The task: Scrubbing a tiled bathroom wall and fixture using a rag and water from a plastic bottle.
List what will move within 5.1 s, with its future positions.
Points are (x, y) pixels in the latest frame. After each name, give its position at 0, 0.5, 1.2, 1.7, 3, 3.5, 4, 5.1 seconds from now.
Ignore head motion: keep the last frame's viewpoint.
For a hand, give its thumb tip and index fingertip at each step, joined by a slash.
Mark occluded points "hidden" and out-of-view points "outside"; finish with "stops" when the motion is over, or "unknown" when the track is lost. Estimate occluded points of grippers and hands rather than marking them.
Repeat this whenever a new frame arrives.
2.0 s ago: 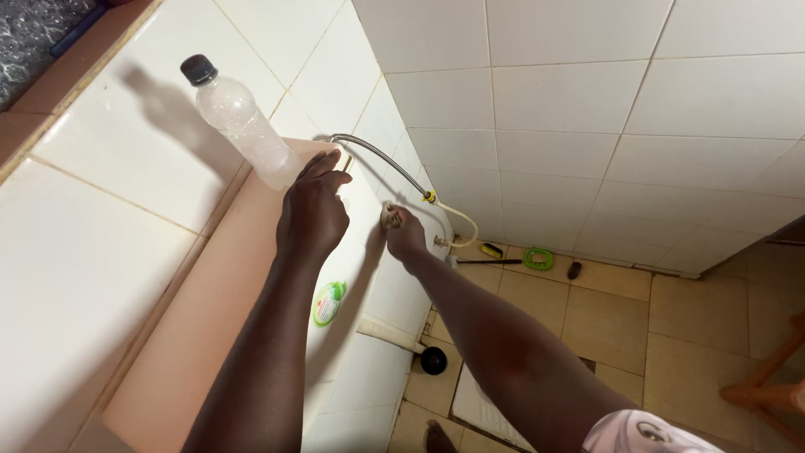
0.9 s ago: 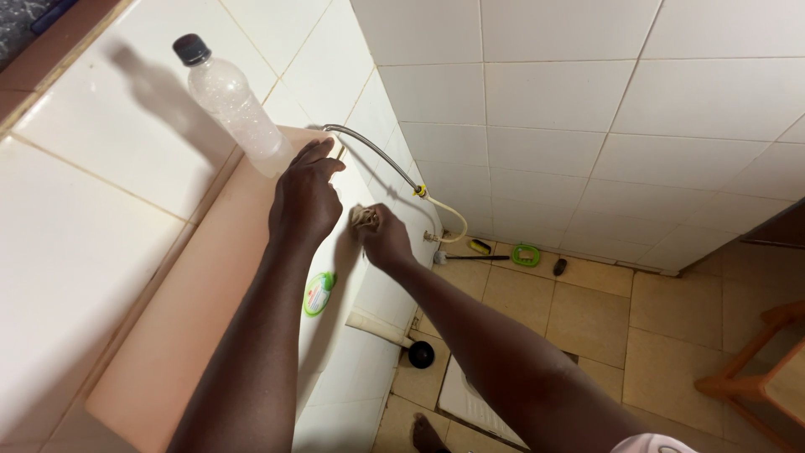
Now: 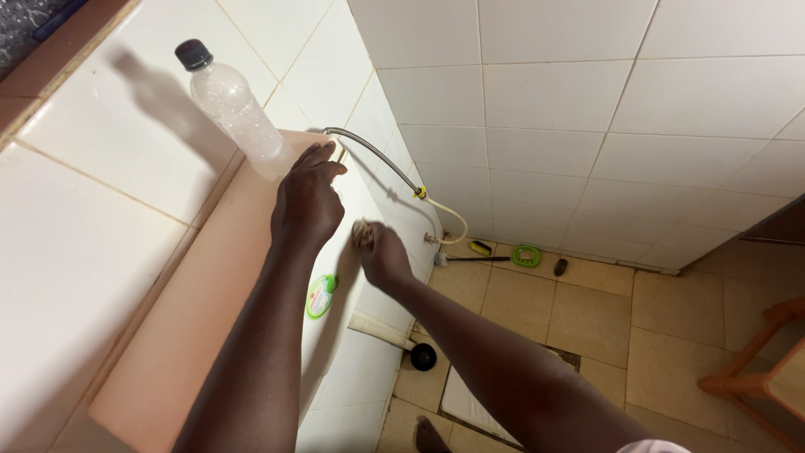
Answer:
crumpled beige rag: (364, 234) (379, 243) (367, 257) (357, 250) (340, 244) (333, 253) (343, 270) (343, 246)
right hand: (361, 245)/(369, 230) (378, 254)/(381, 247) (364, 260)/(370, 260) (357, 258)/(357, 244) (337, 253)/(339, 230) (335, 269)/(335, 240) (343, 282)/(349, 255) (348, 257)/(348, 240)

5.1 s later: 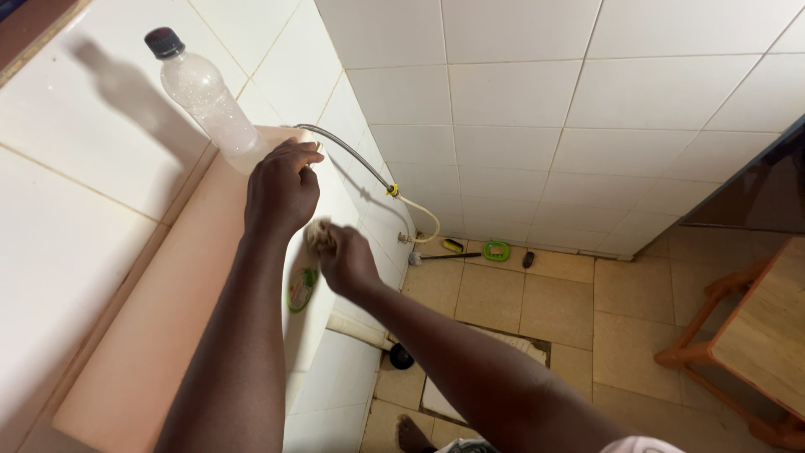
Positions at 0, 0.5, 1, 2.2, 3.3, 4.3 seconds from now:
crumpled beige rag: (321, 237) (321, 243) (329, 224) (260, 199) (286, 209) (307, 237)
left hand: (301, 169)/(319, 160) (306, 170)/(318, 161) (219, 188)/(227, 179) (218, 202)/(218, 186) (240, 201)/(218, 185) (233, 207)/(219, 189)
right hand: (326, 247)/(325, 231) (326, 255)/(324, 231) (326, 234)/(331, 217) (282, 213)/(252, 205) (286, 221)/(283, 200) (310, 253)/(312, 230)

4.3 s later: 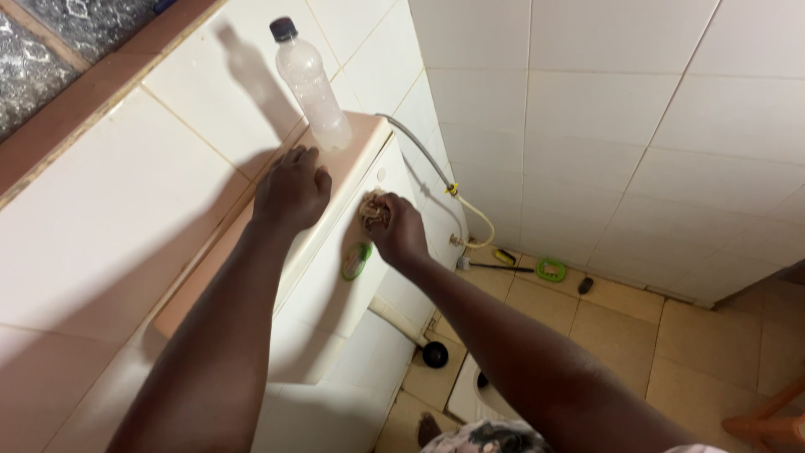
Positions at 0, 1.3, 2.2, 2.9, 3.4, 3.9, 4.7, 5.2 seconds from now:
crumpled beige rag: (375, 209) (368, 251) (383, 230) (387, 247) (388, 245) (385, 241) (374, 238) (375, 243)
left hand: (321, 168)/(310, 151) (322, 173)/(310, 169) (324, 178)/(313, 160) (330, 172)/(320, 167) (376, 188)/(386, 178) (365, 185)/(386, 180) stops
right hand: (375, 224)/(380, 203) (372, 259)/(375, 241) (379, 238)/(383, 224) (382, 263)/(389, 242) (383, 259)/(391, 236) (376, 253)/(386, 233) (370, 248)/(378, 236) (373, 251)/(378, 239)

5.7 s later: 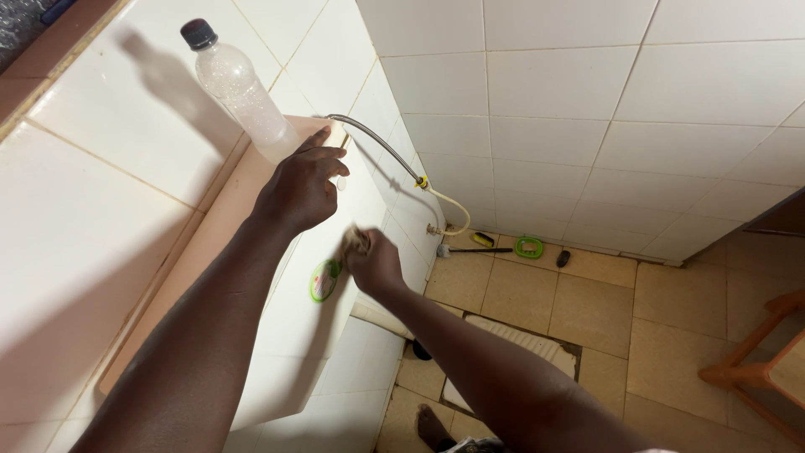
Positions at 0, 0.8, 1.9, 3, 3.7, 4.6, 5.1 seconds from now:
crumpled beige rag: (357, 242) (384, 199) (368, 246) (390, 214) (391, 202) (346, 258) (345, 242)
left hand: (318, 182)/(341, 179) (324, 180)/(344, 178) (324, 178)/(345, 178) (330, 179)/(349, 175) (328, 178)/(349, 175) (331, 173)/(348, 176) (333, 172)/(349, 173)
right hand: (352, 252)/(356, 243) (372, 218)/(382, 203) (364, 241)/(372, 247) (387, 220)/(388, 224) (389, 212)/(392, 211) (346, 267)/(355, 270) (347, 256)/(356, 250)

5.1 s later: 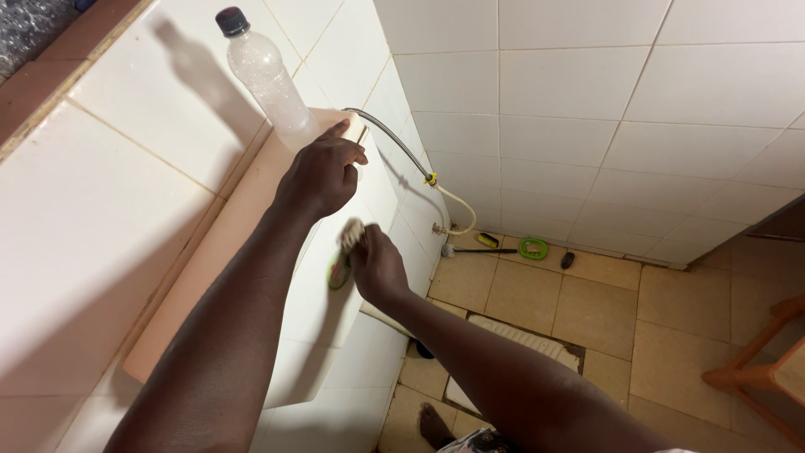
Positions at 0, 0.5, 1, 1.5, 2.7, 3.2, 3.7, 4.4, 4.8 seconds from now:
crumpled beige rag: (353, 235) (345, 235) (372, 202) (392, 225) (386, 216) (376, 254) (387, 244) (380, 209) (379, 265)
right hand: (354, 249)/(363, 243) (347, 251)/(355, 238) (375, 219)/(377, 212) (387, 238)/(390, 234) (387, 230)/(387, 220) (373, 268)/(378, 262) (384, 252)/(389, 244) (380, 223)/(383, 215) (376, 263)/(379, 260)

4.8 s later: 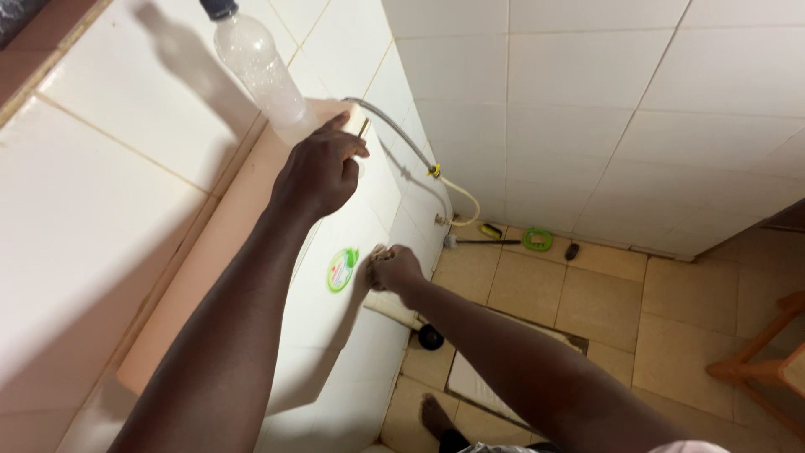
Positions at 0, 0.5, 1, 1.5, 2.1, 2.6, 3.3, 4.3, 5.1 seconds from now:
clear plastic bottle with black cap: (257, 69) (257, 69) (257, 69) (257, 69) (257, 69) (244, 64) (490, 147) (506, 200) (492, 191)
crumpled beige rag: (379, 263) (396, 209) (397, 228) (379, 238) (451, 208) (491, 216) (577, 241) (571, 242) (564, 240)
left hand: (344, 160)/(360, 159) (343, 161)/(358, 161) (342, 158)/(357, 161) (340, 157)/(356, 161) (340, 149)/(346, 145) (298, 95)/(211, 85) (465, 172)/(471, 114) (476, 192)/(503, 171) (452, 187)/(486, 158)
right hand: (376, 262)/(379, 258) (394, 217)/(399, 212) (390, 239)/(392, 237) (374, 250)/(379, 238) (464, 206)/(443, 191) (505, 204)/(486, 197) (620, 219)/(583, 216) (604, 226)/(576, 223) (597, 224)/(568, 218)

